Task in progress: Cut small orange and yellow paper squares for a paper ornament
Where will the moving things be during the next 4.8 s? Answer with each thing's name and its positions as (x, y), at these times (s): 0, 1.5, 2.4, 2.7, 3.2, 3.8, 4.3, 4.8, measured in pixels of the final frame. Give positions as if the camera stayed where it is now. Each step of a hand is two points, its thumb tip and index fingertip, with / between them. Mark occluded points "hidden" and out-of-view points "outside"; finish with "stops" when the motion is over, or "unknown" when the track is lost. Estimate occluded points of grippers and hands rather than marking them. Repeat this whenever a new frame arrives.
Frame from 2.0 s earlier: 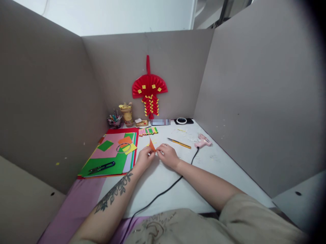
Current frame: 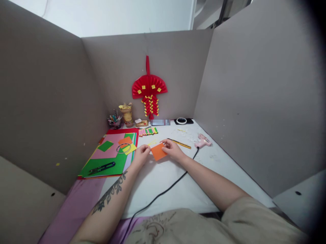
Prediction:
thin yellow paper strip: hidden (151, 144) (151, 144) (151, 144) (151, 144) (151, 144) (150, 144) (144, 146)
left hand: (150, 150)/(150, 151) (155, 152)/(157, 152) (151, 149)/(152, 150) (150, 149)/(151, 151) (145, 152)/(148, 152) (149, 157)/(153, 156) (149, 156)/(151, 155) (143, 147)/(145, 149)
right hand: (163, 149)/(160, 144) (159, 150)/(156, 152) (180, 134)/(180, 131) (163, 149)/(161, 143) (159, 149)/(160, 146) (157, 143)/(157, 143) (155, 144)/(155, 146) (151, 146)/(150, 147)

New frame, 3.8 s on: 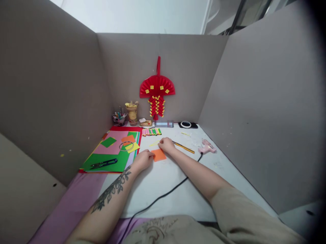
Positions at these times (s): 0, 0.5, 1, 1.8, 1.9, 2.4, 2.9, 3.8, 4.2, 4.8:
thin yellow paper strip: (153, 145) (154, 144) (149, 146) (161, 148) (161, 147) (168, 147) (165, 148) (171, 144) (170, 144) (163, 149)
left hand: (151, 156)/(156, 156) (152, 156)/(154, 156) (147, 147)/(148, 149) (157, 151)/(156, 148) (157, 151)/(156, 148) (152, 153)/(152, 151) (155, 149)/(155, 152) (149, 153)/(154, 152) (146, 153)/(152, 152) (153, 153)/(155, 153)
right hand: (160, 144)/(160, 144) (158, 144)/(158, 146) (154, 146)/(154, 147) (165, 149)/(163, 145) (163, 149)/(163, 143) (166, 145)/(167, 147) (163, 148)/(163, 149) (169, 145)/(171, 146) (167, 146)/(169, 148) (162, 148)/(164, 149)

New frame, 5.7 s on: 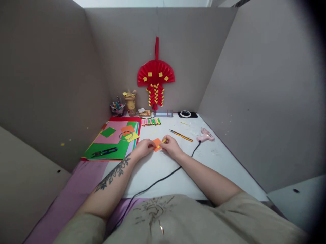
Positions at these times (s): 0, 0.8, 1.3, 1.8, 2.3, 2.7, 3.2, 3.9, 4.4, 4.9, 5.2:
right hand: (160, 144)/(163, 141) (157, 149)/(159, 146) (157, 149)/(158, 146) (158, 148)/(159, 147) (158, 149)/(159, 147) (158, 149)/(158, 147) (158, 149)/(158, 147) (163, 144)/(162, 143) (165, 145)/(163, 144) (165, 145)/(163, 144) (167, 143)/(163, 142)

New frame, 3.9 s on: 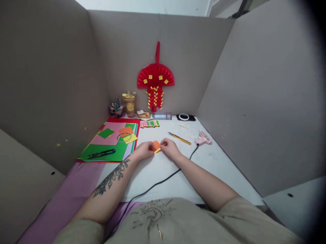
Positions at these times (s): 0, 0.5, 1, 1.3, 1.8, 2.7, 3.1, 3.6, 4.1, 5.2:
orange paper square: (156, 146) (156, 146) (156, 146) (157, 145) (157, 146) (157, 146) (157, 143) (157, 135) (156, 135) (150, 136)
thin yellow paper strip: (158, 150) (158, 150) (159, 151) (159, 150) (159, 150) (159, 150) (159, 148) (158, 141) (158, 141) hidden
left hand: (151, 153)/(154, 151) (151, 153)/(156, 151) (152, 153)/(157, 151) (151, 153)/(156, 150) (151, 153)/(156, 151) (152, 152)/(152, 152) (151, 145)/(149, 145) (157, 144)/(154, 147) (155, 145)/(152, 147) (153, 141)/(152, 143)
right hand: (161, 147)/(161, 146) (163, 147)/(162, 146) (163, 147)/(161, 147) (166, 146)/(162, 145) (168, 151)/(165, 153) (165, 146)/(164, 147) (165, 144)/(164, 146) (162, 141)/(165, 137) (163, 141)/(166, 135) (152, 141)/(152, 143)

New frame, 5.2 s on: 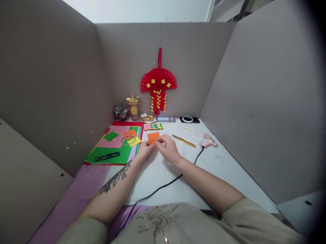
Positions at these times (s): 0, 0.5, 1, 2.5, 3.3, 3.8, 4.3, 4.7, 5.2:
thin yellow paper strip: hidden (155, 145) (155, 140) (158, 140) (158, 139) (159, 141) (160, 142) (163, 145) (162, 147)
black thread snips: (107, 157) hidden hidden (165, 144) (166, 143) (170, 140) (178, 136) (174, 138) (178, 135)

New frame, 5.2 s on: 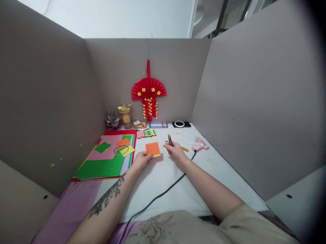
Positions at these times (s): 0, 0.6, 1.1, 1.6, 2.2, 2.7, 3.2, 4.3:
orange paper square: (153, 149) (154, 157) (155, 158) (155, 157) stops
black thread snips: (171, 142) (162, 152) (163, 152) (163, 151) (164, 149) (161, 151) (188, 130) (184, 132)
left hand: (154, 155)/(152, 160) (152, 153)/(153, 152) (152, 155)/(151, 156) (152, 155)/(152, 156) (155, 154)/(155, 156) (155, 157)/(156, 159) stops
right hand: (165, 146)/(165, 147) (159, 158)/(152, 153) (159, 160)/(154, 156) (159, 160)/(154, 156) (158, 154)/(158, 154) (158, 156)/(159, 157) (185, 134)/(184, 135) (184, 134)/(184, 134)

